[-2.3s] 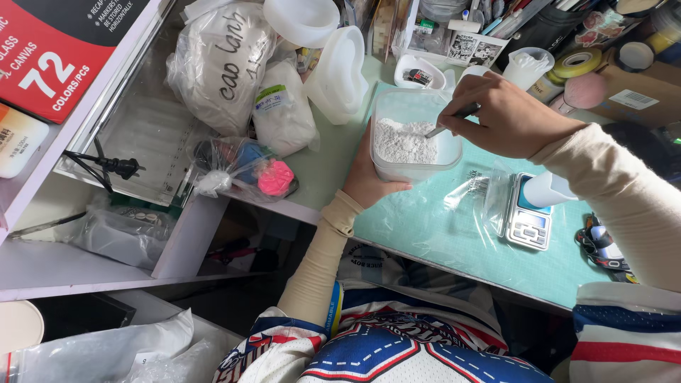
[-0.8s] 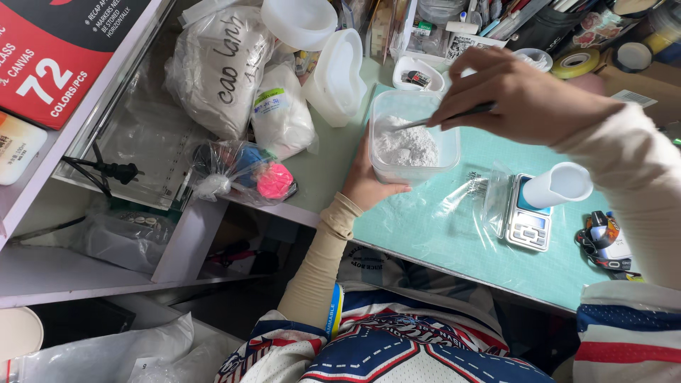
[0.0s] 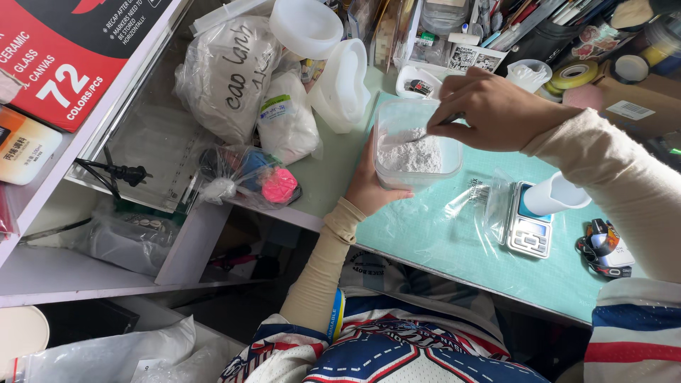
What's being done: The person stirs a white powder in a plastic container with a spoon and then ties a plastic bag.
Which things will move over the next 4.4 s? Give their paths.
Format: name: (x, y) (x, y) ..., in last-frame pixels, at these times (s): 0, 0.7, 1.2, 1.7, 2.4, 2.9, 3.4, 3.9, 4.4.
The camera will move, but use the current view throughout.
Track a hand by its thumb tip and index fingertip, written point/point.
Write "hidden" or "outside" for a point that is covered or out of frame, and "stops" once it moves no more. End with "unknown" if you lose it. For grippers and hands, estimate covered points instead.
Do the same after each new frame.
long metal spoon: (438, 127) (461, 117) (449, 130) (463, 120) (499, 180) (470, 149) (450, 154) (457, 161) (447, 151)
left hand: (413, 197)/(376, 123) (411, 199)/(379, 126) (412, 197)/(378, 124) (411, 199)/(377, 122) (391, 202)/(407, 130) (441, 216)/(360, 148) (417, 192)/(367, 111) (407, 198)/(393, 116) (405, 198)/(392, 116)
right hand: (435, 136)/(433, 130) (466, 99)/(456, 104) (447, 128)/(445, 126) (475, 100)/(464, 110) (520, 195)/(513, 187) (484, 167)/(474, 158) (457, 157)/(449, 147) (463, 167)/(453, 158) (454, 156)/(438, 152)

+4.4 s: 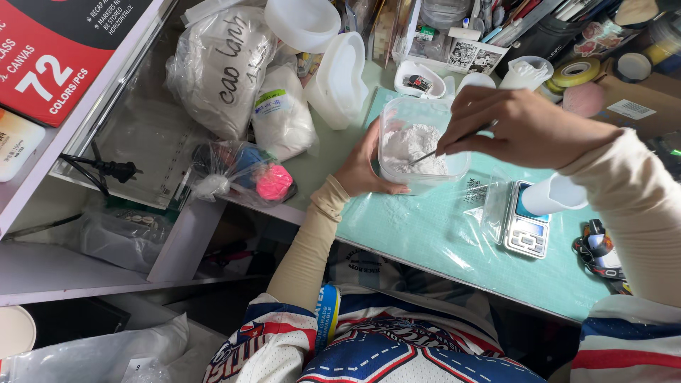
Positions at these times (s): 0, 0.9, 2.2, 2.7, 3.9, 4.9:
long metal spoon: (447, 146) (460, 118) (475, 105) (460, 141) (433, 138) (452, 108)
right hand: (454, 151)/(438, 147) (463, 106)/(460, 117) (483, 90)/(473, 98) (463, 148)/(453, 143) (438, 145)/(428, 141) (467, 104)/(457, 101)

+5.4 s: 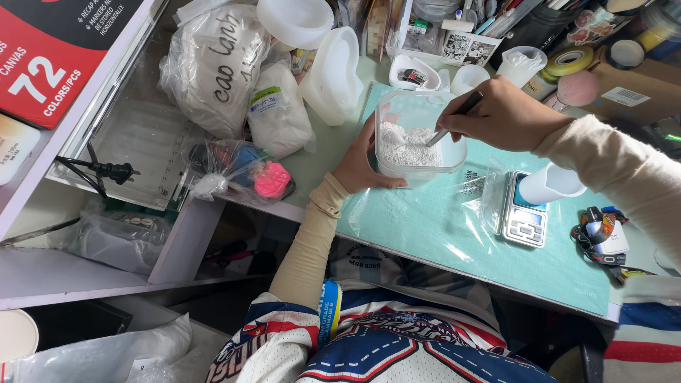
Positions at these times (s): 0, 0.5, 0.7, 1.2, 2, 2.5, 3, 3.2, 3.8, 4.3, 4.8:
long metal spoon: (451, 122) (469, 102) (472, 91) (442, 147) (445, 122) (449, 129) (431, 135) (438, 133) (443, 126) (456, 117) (443, 130)
right hand: (447, 121)/(441, 122) (478, 83)/(466, 94) (481, 77)/(473, 84) (453, 152)/(433, 149) (456, 122)/(446, 119) (449, 125)/(444, 126) (444, 142)/(427, 137) (449, 143)/(438, 137) (443, 134)/(442, 128) (458, 104)/(453, 107) (445, 141)/(442, 135)

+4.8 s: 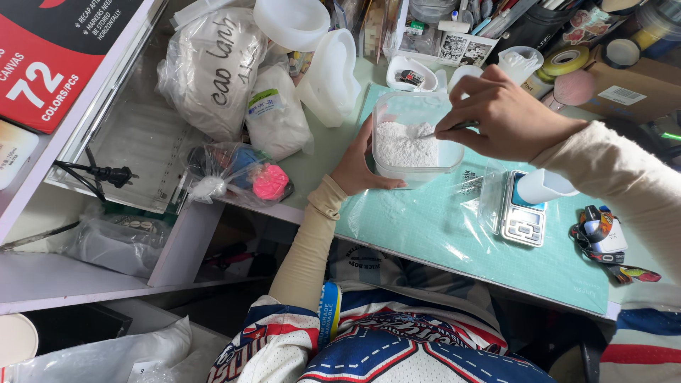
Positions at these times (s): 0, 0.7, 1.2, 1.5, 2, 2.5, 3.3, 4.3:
long metal spoon: (441, 131) (464, 110) (446, 124) (436, 152) (448, 145) (439, 136) (445, 126) (463, 116)
right hand: (443, 142)/(439, 136) (466, 109)/(470, 100) (448, 132)/(446, 121) (440, 169)/(427, 162) (446, 162)/(437, 155) (445, 152)/(435, 140) (452, 128)/(445, 120) (465, 104)/(462, 104)

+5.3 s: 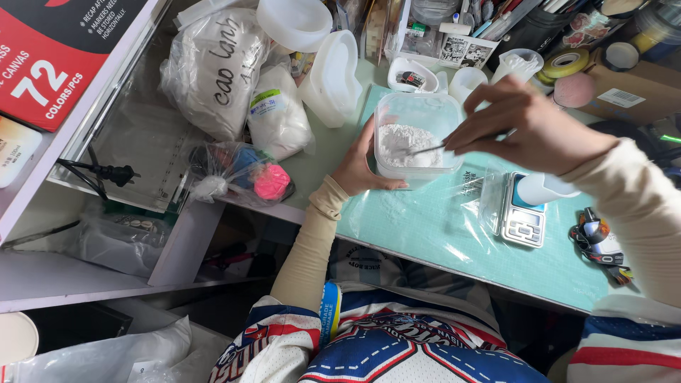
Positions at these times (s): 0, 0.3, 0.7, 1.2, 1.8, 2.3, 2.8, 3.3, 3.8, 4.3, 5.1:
long metal spoon: (447, 146) (454, 141) (439, 136) (427, 146) (427, 148) (414, 126) (460, 125) (449, 113) (460, 132) (463, 123) (424, 144)
left hand: (403, 189)/(384, 106) (403, 189)/(384, 106) (404, 189)/(383, 107) (403, 189)/(383, 107) (403, 189)/(384, 106) (404, 187)/(385, 105) (406, 189)/(388, 106) (403, 189)/(383, 106) (412, 187)/(381, 108) (410, 180)/(366, 110) (398, 179)/(369, 104)
right hand: (462, 159)/(449, 150) (466, 154)/(455, 144) (451, 152)/(437, 144) (439, 162)/(425, 157) (434, 157)/(423, 154) (425, 136)/(417, 132) (456, 119)/(458, 124) (456, 109)/(454, 103) (459, 130)/(461, 130) (471, 110)/(465, 110) (435, 161)/(418, 155)

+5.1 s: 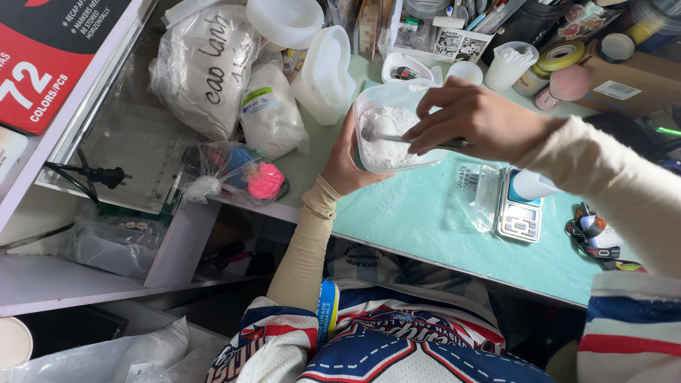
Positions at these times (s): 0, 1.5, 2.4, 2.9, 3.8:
long metal spoon: (415, 139) (427, 119) (433, 88) (429, 112) (420, 124)
right hand: (426, 156)/(410, 151) (438, 125)/(425, 123) (445, 80)/(444, 76) (420, 113)/(419, 109) (419, 133)/(422, 122)

